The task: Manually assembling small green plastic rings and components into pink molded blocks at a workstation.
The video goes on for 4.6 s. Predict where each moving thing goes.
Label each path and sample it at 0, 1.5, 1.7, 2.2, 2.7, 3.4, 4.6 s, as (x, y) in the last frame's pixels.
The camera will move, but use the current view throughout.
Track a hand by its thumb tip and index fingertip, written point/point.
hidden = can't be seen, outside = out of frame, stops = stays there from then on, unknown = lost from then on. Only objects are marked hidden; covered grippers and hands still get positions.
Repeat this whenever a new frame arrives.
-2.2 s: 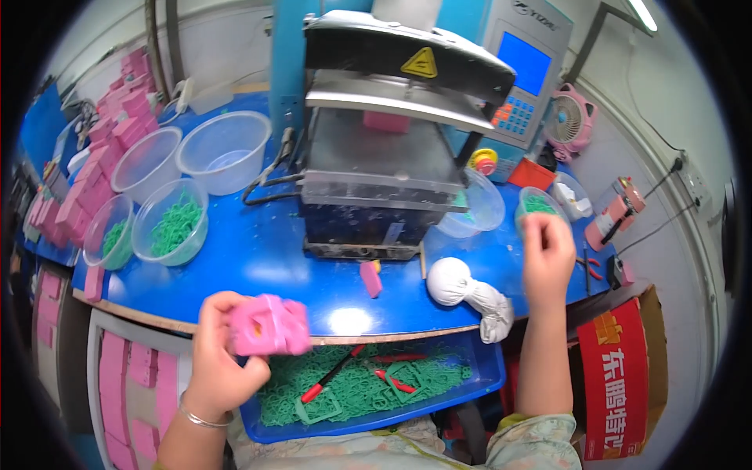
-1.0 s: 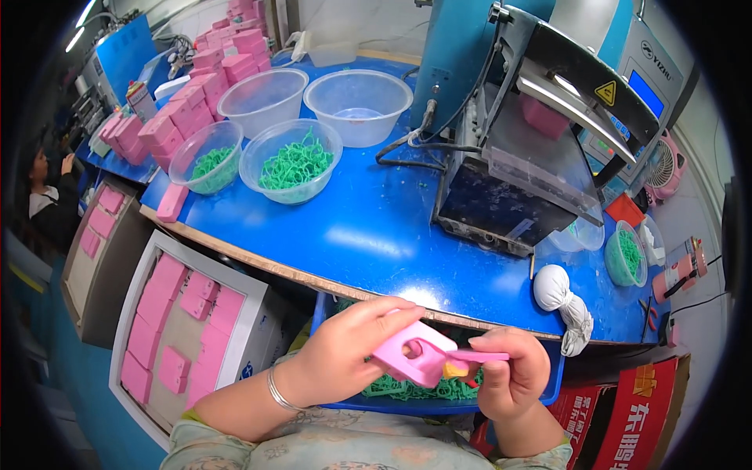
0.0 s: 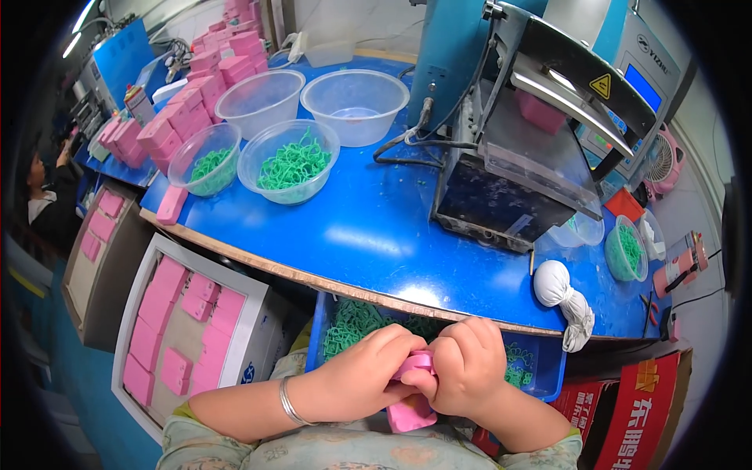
pink mold block: (411, 388) (424, 336) (425, 347) (414, 349) (420, 340) (359, 274) (445, 369)
clear plastic plate: (541, 155) (541, 155) (541, 155) (541, 155) (541, 155) (539, 171) (471, 352)
left hand: (413, 386)/(423, 348) (409, 353)/(421, 307) (417, 363)/(429, 316) (416, 381)/(415, 333) (417, 371)/(429, 312) (355, 313)/(380, 240) (426, 382)/(442, 391)
right hand: (399, 373)/(438, 355) (421, 359)/(443, 310) (419, 367)/(440, 325) (420, 369)/(445, 337) (432, 366)/(447, 317) (580, 217)/(534, 220) (430, 410)/(412, 400)

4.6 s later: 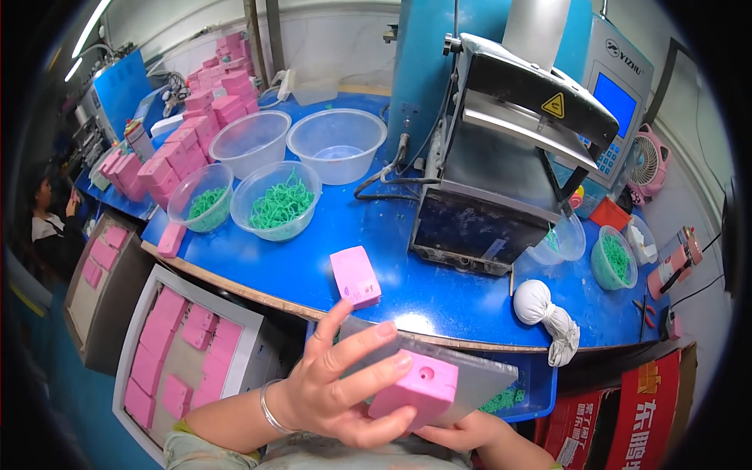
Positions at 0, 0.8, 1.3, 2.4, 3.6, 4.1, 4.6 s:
pink mold block: (416, 388) (538, 212) (508, 138) hidden hidden hidden hidden
pink mold block: (355, 276) (355, 276) (360, 278) (188, 351) stops
pink mold block: hidden hidden hidden hidden (353, 387) (338, 339) (370, 373)
pink mold insert with yellow plug: hidden hidden hidden hidden (389, 390) (457, 359) (477, 302)
clear plastic plate: (452, 374) (513, 298) (505, 185) hidden (498, 190) stops
left hand: (405, 402)/(415, 408) outside (369, 315)/(345, 237) (195, 377)/(168, 349) (380, 418)/(389, 374) (326, 349)/(348, 318) (386, 386)/(363, 360)
right hand: (417, 430)/(399, 420) (596, 349)/(536, 284) (585, 227)/(548, 233) (587, 228)/(575, 216) (391, 396)/(372, 409) (478, 343)/(449, 388) (407, 383)/(403, 379)

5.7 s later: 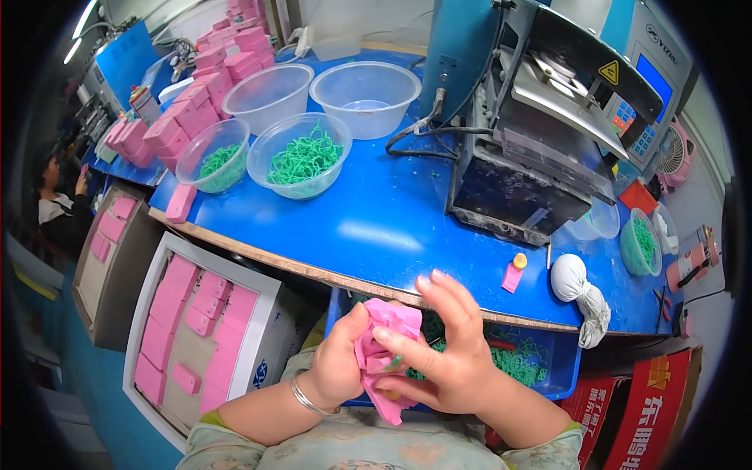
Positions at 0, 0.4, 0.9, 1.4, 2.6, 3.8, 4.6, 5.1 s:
pink mold block: (389, 352) (382, 350) (388, 342) (388, 341) (391, 357) (390, 235) stops
small green ring: (395, 362) (399, 369) (398, 331) hidden (388, 358) (463, 301) (435, 380) (426, 349)
left hand: (339, 293)/(410, 326) (344, 290)/(403, 305) (347, 280)/(409, 304) (359, 290)/(403, 295) (381, 319)/(410, 292) (408, 263)/(384, 214) (422, 366)/(440, 367) (426, 356)/(439, 346)
right hand: (390, 379)/(389, 334) (409, 372)/(401, 353) (416, 326)/(409, 323) (398, 362)/(404, 341) (407, 374)/(402, 354) (479, 320)/(468, 289) (423, 352)/(411, 336) (436, 360)/(444, 340)

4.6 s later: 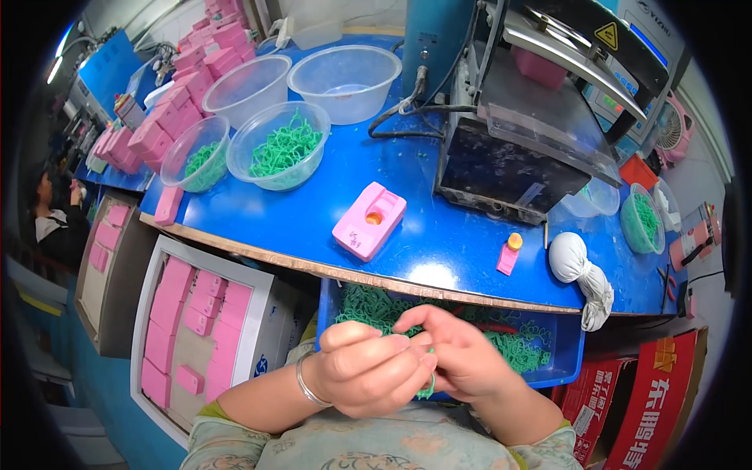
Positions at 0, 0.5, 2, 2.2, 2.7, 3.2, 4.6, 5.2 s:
pink mold block: (369, 221) (369, 221) (369, 221) (369, 221) (369, 221) (369, 221) (412, 300) (426, 348)
pink mold insert with yellow plug: (509, 254) (509, 254) (509, 254) (509, 254) (509, 254) (509, 254) (509, 254) (499, 309)
small green ring: (428, 370) (417, 338) (417, 342) (417, 340) (418, 341) (417, 342) hidden hidden
left hand: (413, 356)/(431, 357) (417, 346)/(431, 334) (409, 355)/(419, 328) (409, 357)/(418, 327) (410, 357)/(419, 328) (410, 355)/(418, 325) (402, 316)/(412, 250) (409, 348)/(428, 300)
right hand: (415, 341)/(402, 324) (428, 349)/(433, 329) (428, 353)/(423, 345) (430, 352)/(422, 344) (430, 352)/(420, 342) (432, 351)/(423, 341) (511, 262)/(534, 231) (491, 317)/(488, 284)

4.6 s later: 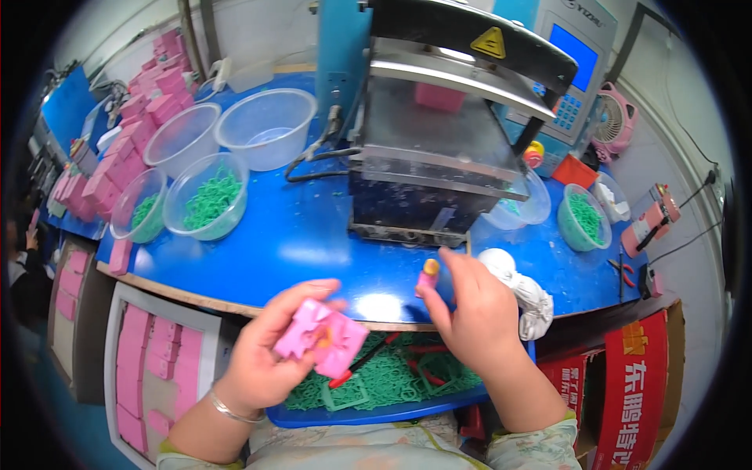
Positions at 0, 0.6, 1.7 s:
pink mold block: (321, 338) (349, 379) (358, 390)
pink mold insert with yellow plug: (427, 277) (403, 341) hidden
left hand: (323, 352)/(324, 291) (340, 379)/(344, 335) (357, 396)/(357, 368)
right hand: (431, 289)/(451, 256) (404, 347)/(387, 320) (368, 368)/(363, 359)

